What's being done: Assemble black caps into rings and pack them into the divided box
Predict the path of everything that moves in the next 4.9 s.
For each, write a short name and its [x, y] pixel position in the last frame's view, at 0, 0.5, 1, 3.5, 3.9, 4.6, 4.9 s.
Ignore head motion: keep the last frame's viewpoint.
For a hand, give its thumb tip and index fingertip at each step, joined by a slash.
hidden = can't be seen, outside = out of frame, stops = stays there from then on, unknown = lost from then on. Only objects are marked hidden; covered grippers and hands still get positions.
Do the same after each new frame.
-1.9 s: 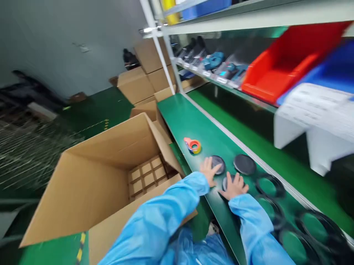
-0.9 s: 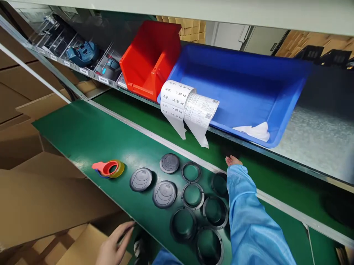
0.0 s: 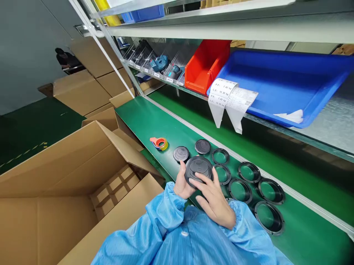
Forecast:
black round vent cap: [199, 171] [205, 180] [208, 178] [223, 154] stops
black round vent cap: outside outside outside hidden [212, 172] [204, 185] [206, 187]
left hand: [182, 159]/[199, 157] [190, 163]/[207, 162] [194, 161]/[213, 163] [224, 173]/[222, 171] [216, 157]/[226, 161] [198, 174]/[213, 178] [200, 175]/[216, 182]
right hand: [199, 191]/[196, 175] [217, 179]/[208, 175] [229, 177]/[216, 172] unknown

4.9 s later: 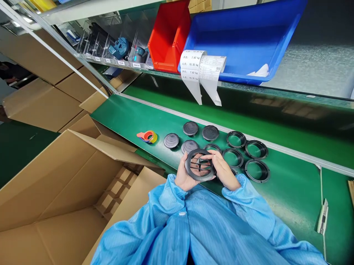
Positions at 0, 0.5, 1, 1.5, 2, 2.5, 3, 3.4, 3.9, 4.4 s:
black round vent cap: [189, 147] [189, 147] [189, 147] [189, 147] [189, 147] [163, 171] [127, 204] [110, 187] [127, 176] [126, 176]
black round vent cap: [200, 165] [205, 167] [200, 179] [199, 171] [193, 166] [168, 181] [140, 197] [105, 178] [126, 167] [129, 167]
left hand: [188, 153]/[203, 155] [191, 155]/[205, 157] [195, 167]/[203, 172] [185, 175]/[189, 179] [178, 170]/[179, 171] unknown
right hand: [214, 157]/[202, 159] [218, 159]/[205, 161] [196, 196]/[197, 170] [196, 180]/[200, 161] [189, 176]/[194, 161] unknown

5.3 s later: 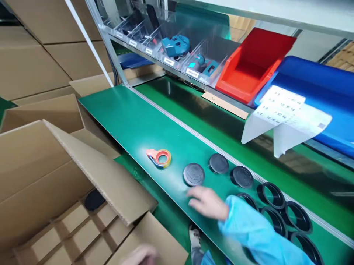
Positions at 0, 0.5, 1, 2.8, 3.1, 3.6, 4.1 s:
black round vent cap: [194, 174] [207, 188] outside hidden hidden hidden hidden
black round vent cap: [218, 163] [173, 200] outside hidden hidden hidden hidden

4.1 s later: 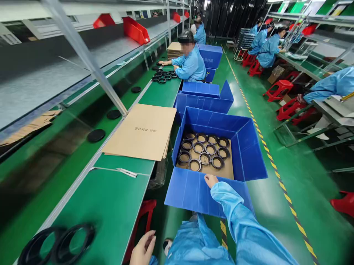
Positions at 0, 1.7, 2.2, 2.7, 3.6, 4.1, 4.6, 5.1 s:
black round vent cap: [96, 135] [96, 135] [96, 135] [96, 135] [96, 135] [96, 135] [65, 170] outside
bunch of black plastic rings: [189, 155] [194, 156] [156, 201] outside outside outside outside outside
bunch of black plastic rings: [214, 156] hidden hidden [135, 185] [89, 223] [100, 205] stops
left hand: [156, 239]/[156, 235] [197, 152]/[197, 152] unknown

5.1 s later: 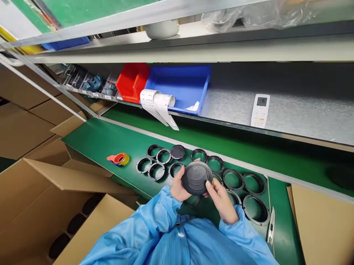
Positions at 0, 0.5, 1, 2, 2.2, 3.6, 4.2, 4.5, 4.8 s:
black round vent cap: [197, 178] [176, 191] [172, 199] [173, 200] [172, 200] [168, 185] [169, 205] [164, 203] [159, 204]
left hand: [185, 166]/[198, 160] [154, 178]/[170, 181] [152, 180]/[168, 185] [154, 185]/[166, 194] [154, 184]/[167, 190] [148, 178]/[162, 177] [130, 206]/[163, 201] [124, 215]/[152, 184] [120, 240]/[147, 182]
right hand: [206, 183]/[206, 187] [163, 192]/[166, 178] [161, 198]/[158, 195] [165, 197]/[162, 196] [165, 199]/[162, 195] [159, 211]/[160, 191] unknown

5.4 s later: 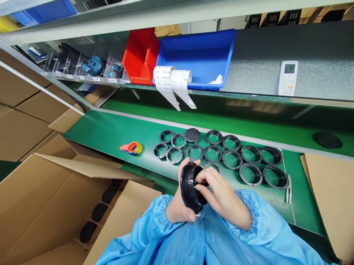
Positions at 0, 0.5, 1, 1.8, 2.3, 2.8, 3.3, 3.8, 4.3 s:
black round vent cap: [193, 187] [202, 173] [202, 165] [199, 170] [201, 168] [201, 172] [203, 171] [198, 170] [181, 180]
left hand: [190, 219]/[185, 160] [203, 192]/[199, 151] [181, 178]/[187, 147] [182, 167]/[198, 156] [182, 166]/[202, 156] [182, 168]/[202, 160] [185, 166]/[204, 157] [182, 166]/[197, 159] [174, 170]/[183, 171]
right hand: [199, 185]/[199, 185] [210, 175]/[208, 157] [212, 180]/[211, 174] [209, 165]/[200, 164] [223, 157]/[206, 159] [225, 159]/[208, 161] [226, 158]/[209, 161] [215, 159]/[202, 159] [182, 194]/[180, 167]

